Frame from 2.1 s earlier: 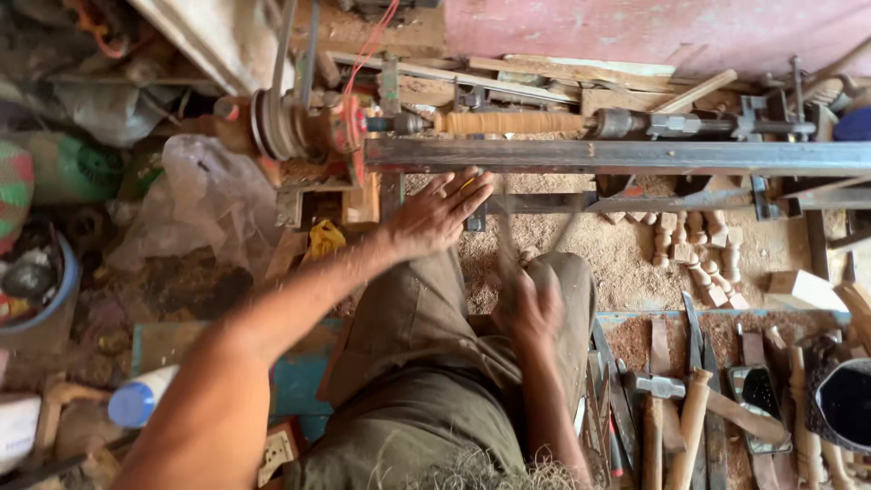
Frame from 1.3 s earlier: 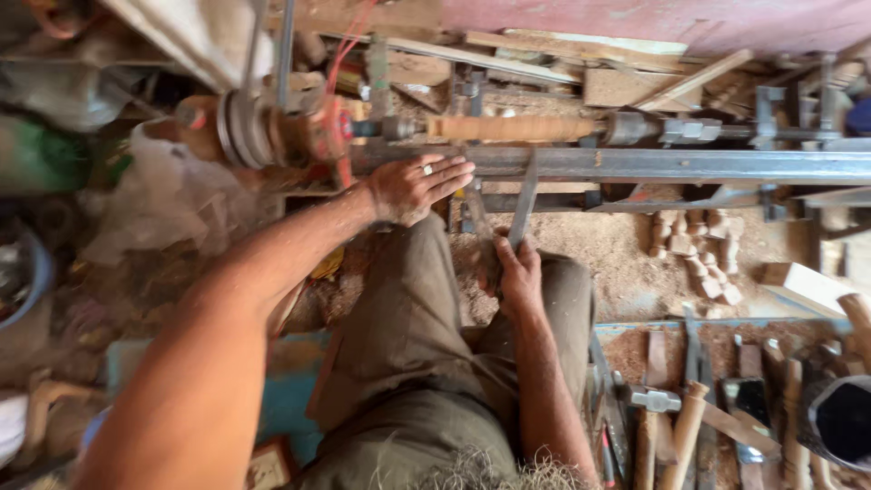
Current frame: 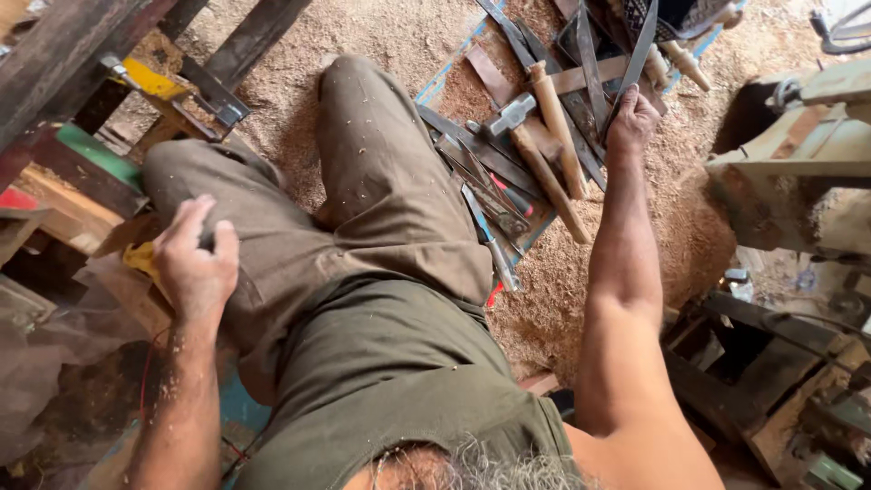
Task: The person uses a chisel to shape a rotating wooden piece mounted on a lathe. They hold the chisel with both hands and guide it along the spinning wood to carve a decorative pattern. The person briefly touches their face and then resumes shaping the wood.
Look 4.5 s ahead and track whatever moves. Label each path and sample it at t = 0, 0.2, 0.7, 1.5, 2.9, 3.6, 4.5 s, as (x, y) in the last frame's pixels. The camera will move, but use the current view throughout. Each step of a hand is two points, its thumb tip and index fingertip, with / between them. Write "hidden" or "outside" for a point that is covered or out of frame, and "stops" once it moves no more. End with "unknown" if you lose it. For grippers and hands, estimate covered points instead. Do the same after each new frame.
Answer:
long flat steel chisel: (472, 144) (472, 144) (472, 144) (490, 132) (179, 128) (188, 126) (191, 122)
left hand: (220, 223)/(212, 204) (235, 218)/(226, 200) (271, 117)/(277, 96) (418, 64)/(405, 13) (75, 70)/(99, 34) (67, 64)/(101, 21) (71, 70)/(107, 33)
right hand: (632, 73)/(613, 89) (626, 85)/(614, 87) (497, 163)/(496, 144) (506, 163)/(512, 154) (293, 209)/(281, 149) (294, 209)/(280, 152) (309, 202)/(294, 148)

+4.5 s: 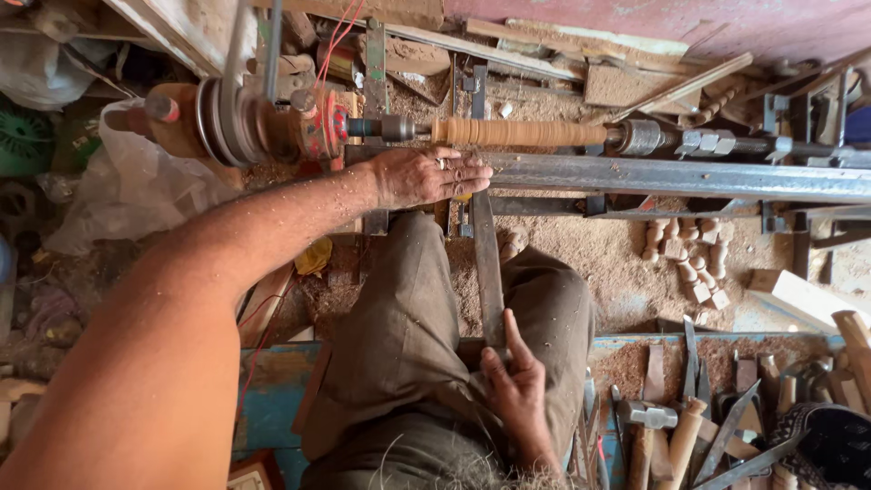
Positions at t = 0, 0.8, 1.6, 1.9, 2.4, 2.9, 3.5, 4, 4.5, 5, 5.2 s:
long flat steel chisel: (487, 261) (476, 264) (492, 258) (500, 256) (493, 254) (480, 261) (474, 260) (484, 261) (500, 262) stops
right hand: (485, 354)/(507, 313) (466, 351)/(491, 313) (500, 349)/(517, 308) (515, 347)/(531, 305) (508, 346)/(522, 304) (485, 354)/(504, 312) (470, 346)/(490, 306) (477, 346)/(499, 307) (505, 348)/(523, 308) (516, 346)/(531, 304) (506, 349)/(523, 308)

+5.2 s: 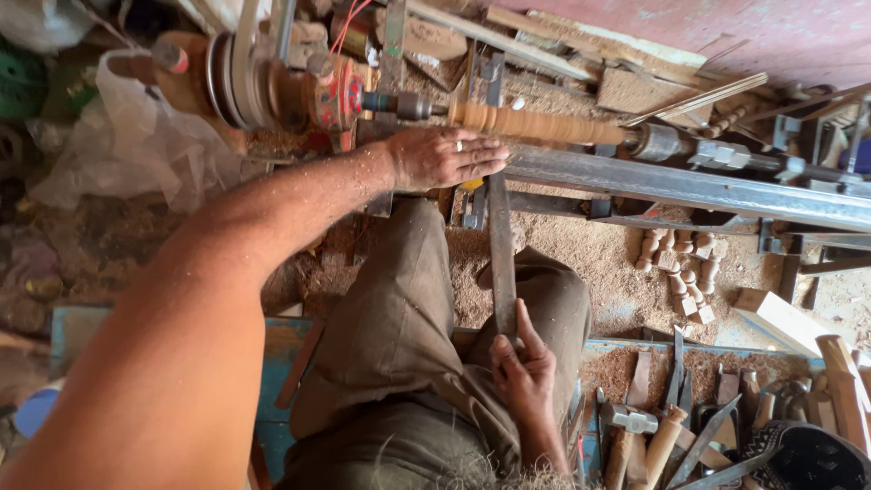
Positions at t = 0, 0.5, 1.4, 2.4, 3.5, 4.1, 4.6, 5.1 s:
long flat steel chisel: (501, 248) (492, 250) (486, 250) (526, 247) (556, 260) (550, 259) (549, 261) (563, 261)
left hand: (468, 159)/(504, 161) (464, 161)/(497, 163) (462, 155)/(502, 163) (478, 156)/(514, 158) (511, 185)/(560, 173) (505, 178)/(557, 175) (495, 182)/(560, 177) (505, 183)/(566, 175)
right hand: (497, 339)/(518, 301) (487, 345)/(510, 306) (470, 336)/(498, 299) (539, 337)/(553, 296) (545, 349)/(567, 313) (537, 352)/(559, 313) (534, 349)/(559, 314) (558, 353)/(576, 316)

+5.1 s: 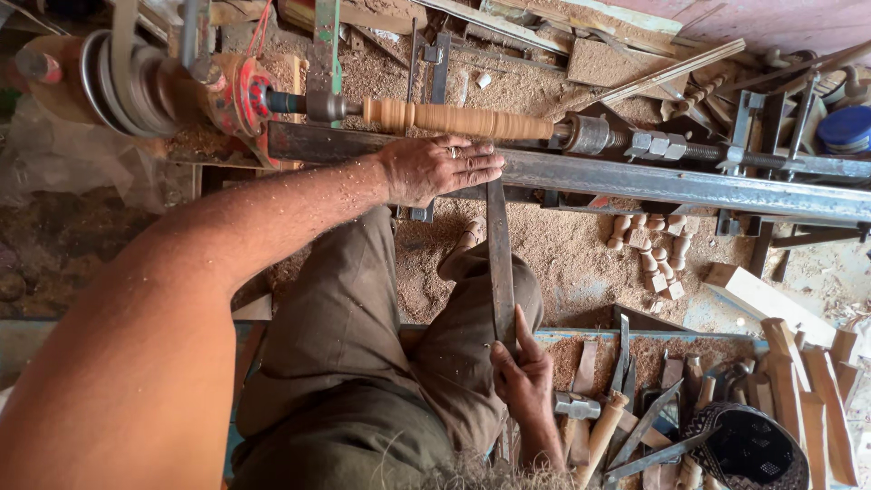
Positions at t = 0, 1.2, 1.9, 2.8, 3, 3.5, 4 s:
long flat steel chisel: (499, 256) (477, 258) (470, 255) (475, 257) (478, 251) (499, 255) (494, 255)
left hand: (441, 177)/(499, 169) (435, 166)/(484, 168) (437, 167)/(486, 165) (446, 161)/(496, 159) (460, 165)/(498, 159) (464, 156)/(509, 162) (453, 168)/(508, 167)
right hand: (496, 347)/(516, 308) (468, 345)/(492, 308) (449, 340)/(478, 304) (451, 333)/(480, 300) (456, 333)/(486, 299) (488, 342)/(514, 305) (478, 340)/(504, 304)

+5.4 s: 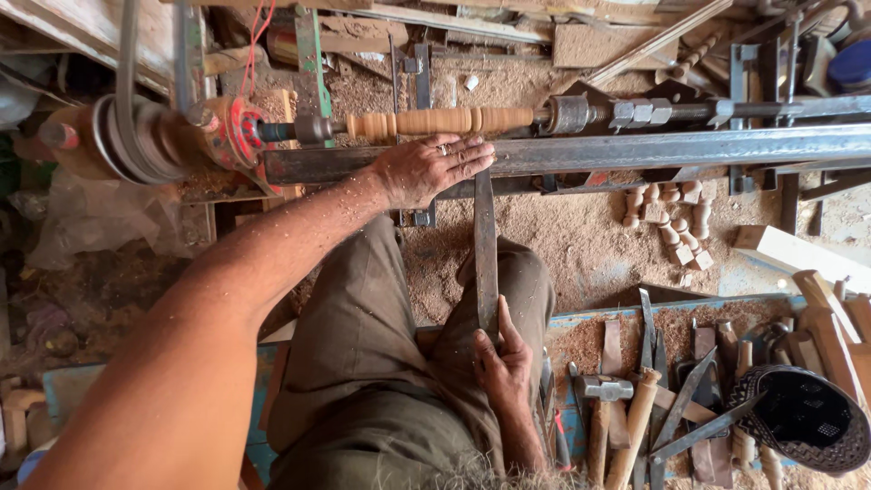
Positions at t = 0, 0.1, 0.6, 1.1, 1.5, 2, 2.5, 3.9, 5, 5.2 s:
long flat steel chisel: (486, 246) (485, 249) (504, 246) (497, 248) (497, 246) (509, 245) (500, 245) (496, 245) (506, 243) (510, 242)
right hand: (477, 336)/(500, 298) (479, 337)/(500, 299) (516, 331)/(529, 292) (497, 335)/(518, 296) (496, 333)/(515, 295) (519, 332)/(534, 293) (506, 335)/(524, 298) (502, 334)/(519, 295) (520, 332)/(532, 293) (526, 330)/(536, 293)

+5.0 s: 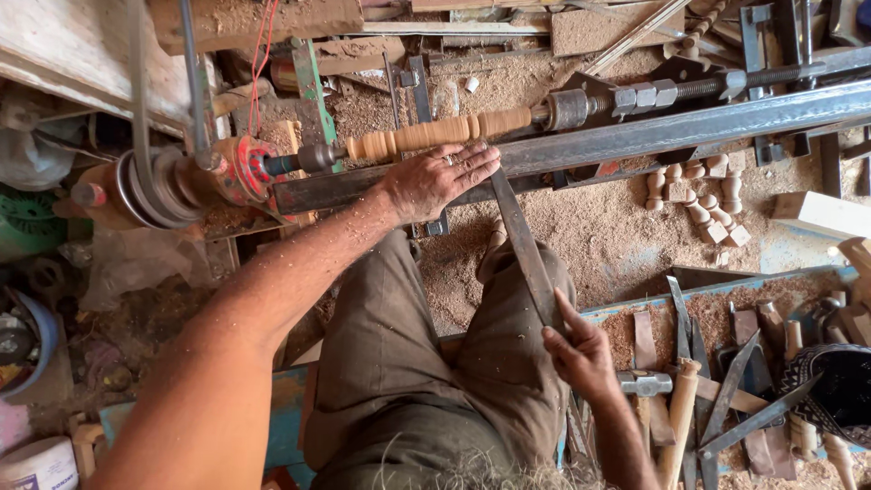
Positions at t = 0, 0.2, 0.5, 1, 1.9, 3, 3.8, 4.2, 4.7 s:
long flat steel chisel: (521, 245) (525, 243) (507, 247) (531, 240) (523, 245) (532, 235) (486, 251) (499, 249) (524, 236)
left hand: (451, 175)/(496, 163) (449, 173)/(497, 162) (453, 175)/(500, 162) (463, 173)/(504, 155) (467, 175)/(498, 159) (463, 177)/(490, 154) (421, 195)/(473, 164) (427, 192)/(474, 166) (427, 177)/(472, 162)
right hand: (545, 333)/(554, 292) (552, 330)/(558, 291) (510, 340)/(528, 299) (555, 328)/(565, 287) (544, 333)/(555, 292) (565, 318)/(572, 276) (486, 341)/(506, 300) (515, 340)/(529, 299) (568, 315)/(568, 273)

